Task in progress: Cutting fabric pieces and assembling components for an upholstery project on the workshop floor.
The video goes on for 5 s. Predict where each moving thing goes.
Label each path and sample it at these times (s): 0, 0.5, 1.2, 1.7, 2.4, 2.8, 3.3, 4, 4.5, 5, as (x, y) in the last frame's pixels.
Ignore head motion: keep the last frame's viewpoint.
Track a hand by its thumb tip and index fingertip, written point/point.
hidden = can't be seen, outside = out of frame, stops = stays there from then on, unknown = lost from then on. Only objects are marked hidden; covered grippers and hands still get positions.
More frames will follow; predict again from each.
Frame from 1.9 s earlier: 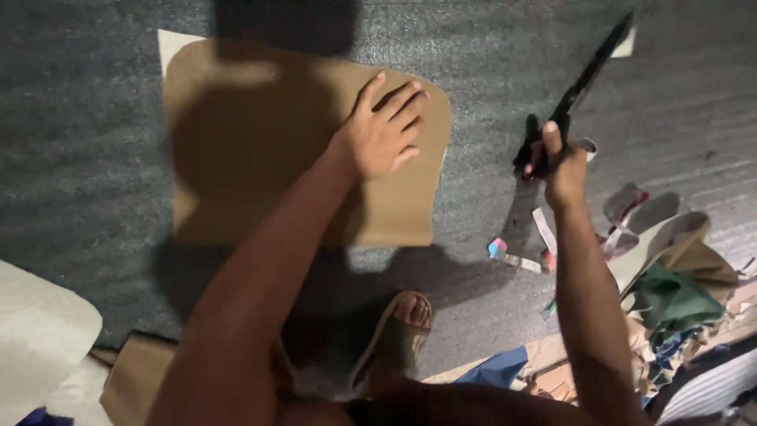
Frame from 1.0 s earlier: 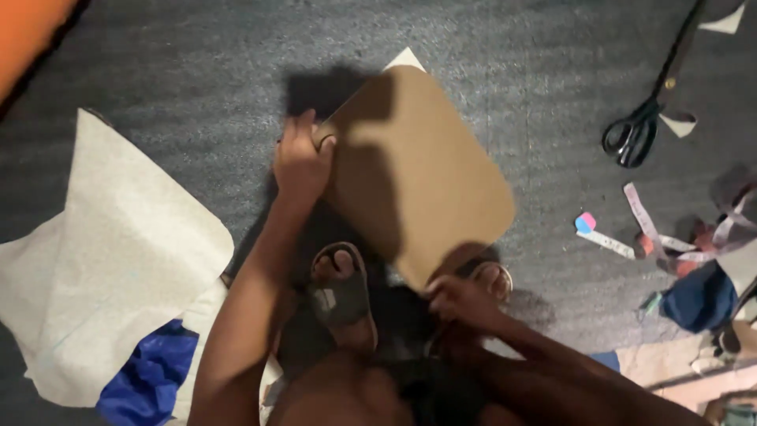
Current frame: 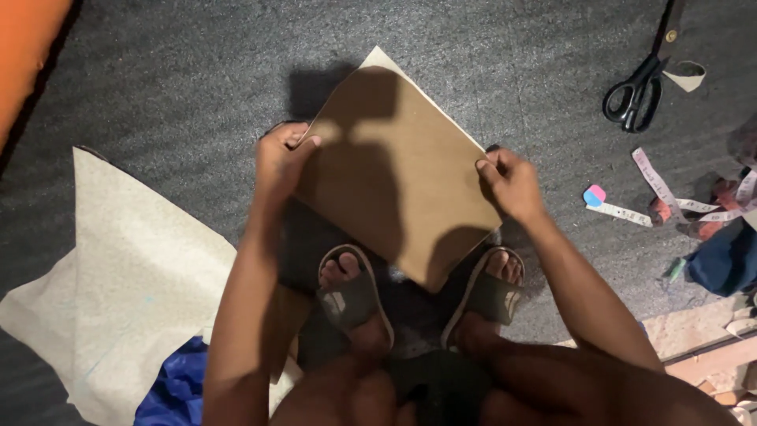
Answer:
black tailor's scissors: (652, 64) (652, 64) (652, 64) (652, 64) (652, 64) (652, 64) (652, 64) (642, 58) (659, 54) (497, 123)
left hand: (316, 139)/(317, 131) (320, 141)/(307, 132) (321, 153)/(308, 137) (311, 137)/(306, 135) (306, 139)/(303, 140) (313, 137)/(311, 133) (350, 146)/(346, 121) (404, 149)/(380, 116) (395, 135)/(372, 107) (392, 126)/(370, 104)
right hand: (482, 164)/(485, 167) (480, 170)/(484, 175) (484, 172)/(488, 174) (484, 171)/(488, 172) (480, 169)/(485, 168) (473, 169)/(481, 165) (448, 183)/(426, 156) (600, 122)/(628, 105) (635, 88)/(638, 89) (524, 155)/(512, 144)

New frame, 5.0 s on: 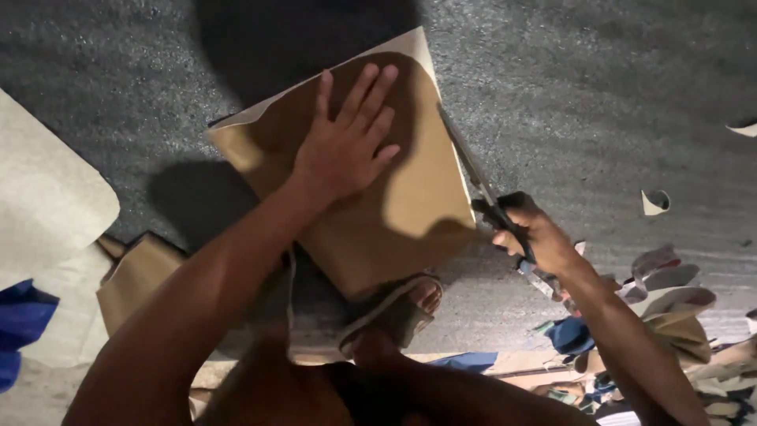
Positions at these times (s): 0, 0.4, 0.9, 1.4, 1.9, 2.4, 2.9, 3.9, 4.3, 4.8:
black tailor's scissors: (487, 195) (489, 184) (474, 173) (473, 154) (474, 134) (493, 115) (489, 93) (499, 34) (497, 19) (488, 6)
brown fabric piece with rounded corners: (352, 175) (355, 173) (352, 174) (357, 171) (358, 173) (362, 171) stops
left hand: (396, 150)/(386, 111) (398, 147)/(387, 110) (396, 147)/(386, 107) (397, 145)/(388, 105) (399, 145)/(395, 93) (399, 141)/(391, 96) (400, 141)/(389, 102) (403, 141)/(390, 105) (403, 138)/(391, 101) (400, 141)/(392, 110)
right hand: (492, 239)/(486, 218) (493, 231)/(488, 218) (474, 223)/(469, 206) (486, 216)/(477, 194) (502, 203)/(502, 187) (530, 180)/(529, 167) (532, 164)/(545, 149) (565, 101)/(561, 69) (575, 82)/(574, 40) (566, 68)/(570, 31)

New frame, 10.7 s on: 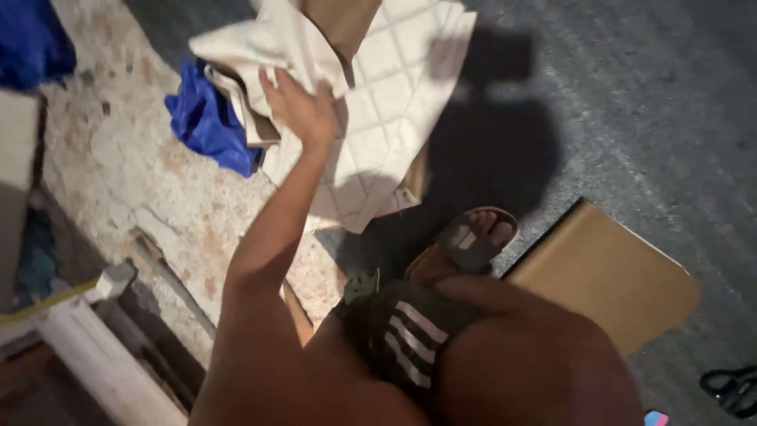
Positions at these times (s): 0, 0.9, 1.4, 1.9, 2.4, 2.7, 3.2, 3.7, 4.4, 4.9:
black tailor's scissors: (733, 388) outside outside outside outside outside outside outside outside outside
brown fabric piece with rounded corners: (606, 284) (606, 284) (606, 284) (580, 302) outside outside (680, 200) stops
white quilted panel: (384, 112) outside outside outside outside outside stops
plain white fabric piece: (272, 53) (439, 8) outside stops
left hand: (325, 84)/(291, 64) (530, 31)/outside outside (692, 148)/(698, 129) (655, 65)/(686, 32) (675, 111)/(700, 75) (615, 96)/(615, 93) outside outside outside
right hand: (569, 396)/(579, 387) outside outside (586, 344)/(608, 346) outside outside (685, 412)/(699, 424) outside outside outside

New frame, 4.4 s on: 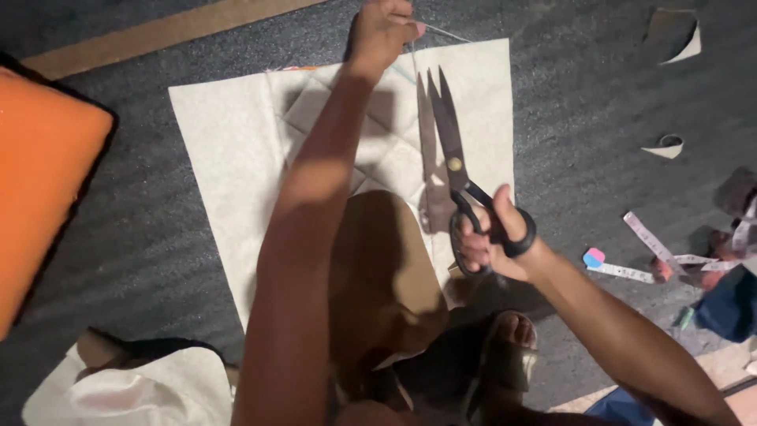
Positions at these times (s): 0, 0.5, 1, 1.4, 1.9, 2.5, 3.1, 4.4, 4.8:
black tailor's scissors: (458, 175) (420, 130) (431, 135) (580, 194) (721, 260) (717, 228) stops
brown fabric piece with rounded corners: (373, 284) (373, 284) (373, 284) (373, 284) (373, 284) (415, 246) (373, 217) (436, 218) (428, 234)
white quilted panel: (355, 178) (355, 178) (355, 178) (355, 178) (355, 178) (355, 178) (355, 178) (419, 245) (393, 244)
loose white thread: (438, 31) (435, 27) (402, 27) (390, 65) (228, 140) (215, 222) stops
left hand: (421, 26)/(410, 9) (419, 26)/(409, 6) (399, 22)/(387, 9) (380, 59)/(380, 49) (174, 123)/(170, 120) (345, 198)/(325, 178) (297, 152)/(289, 133) (307, 352)/(296, 328) (385, 164)/(375, 139)
right hand: (510, 188)/(472, 233) (473, 141)/(439, 185) (466, 145)/(442, 183) (593, 203)/(566, 223) (692, 267)/(728, 263) (494, 285)/(507, 271) (471, 264)/(480, 263) (557, 311)/(572, 281) (507, 252)/(529, 232)

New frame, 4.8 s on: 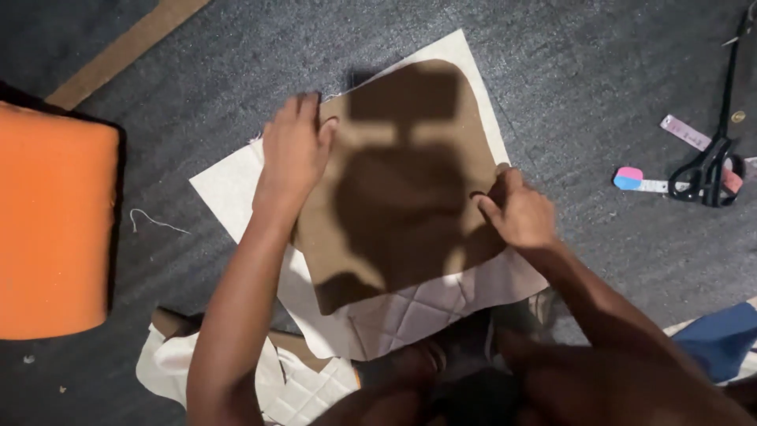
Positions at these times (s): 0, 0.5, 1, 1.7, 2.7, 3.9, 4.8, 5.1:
black tailor's scissors: (723, 133) (723, 133) (723, 133) (723, 133) (723, 133) (723, 133) (658, 133) (678, 125)
brown fabric piece with rounded corners: (396, 189) (389, 193) (365, 199) (361, 201) (363, 201) (357, 205) (346, 202) (345, 200)
white quilted panel: (376, 207) (376, 207) (376, 207) (376, 207) (376, 207) (376, 207) (376, 207) (303, 232)
left hand: (327, 124)/(311, 97) (318, 135)/(306, 109) (346, 120)/(336, 93) (333, 97)/(311, 81) (337, 99)/(323, 85) (374, 132)/(367, 106) (413, 135)/(397, 108) (415, 138)/(395, 103)
right hand: (479, 198)/(502, 173) (485, 187)/(504, 150) (454, 170)/(455, 140) (445, 169)/(446, 138) (451, 169)/(452, 139) (436, 170)/(433, 138) (641, 178)/(673, 166) (655, 181)/(675, 172)

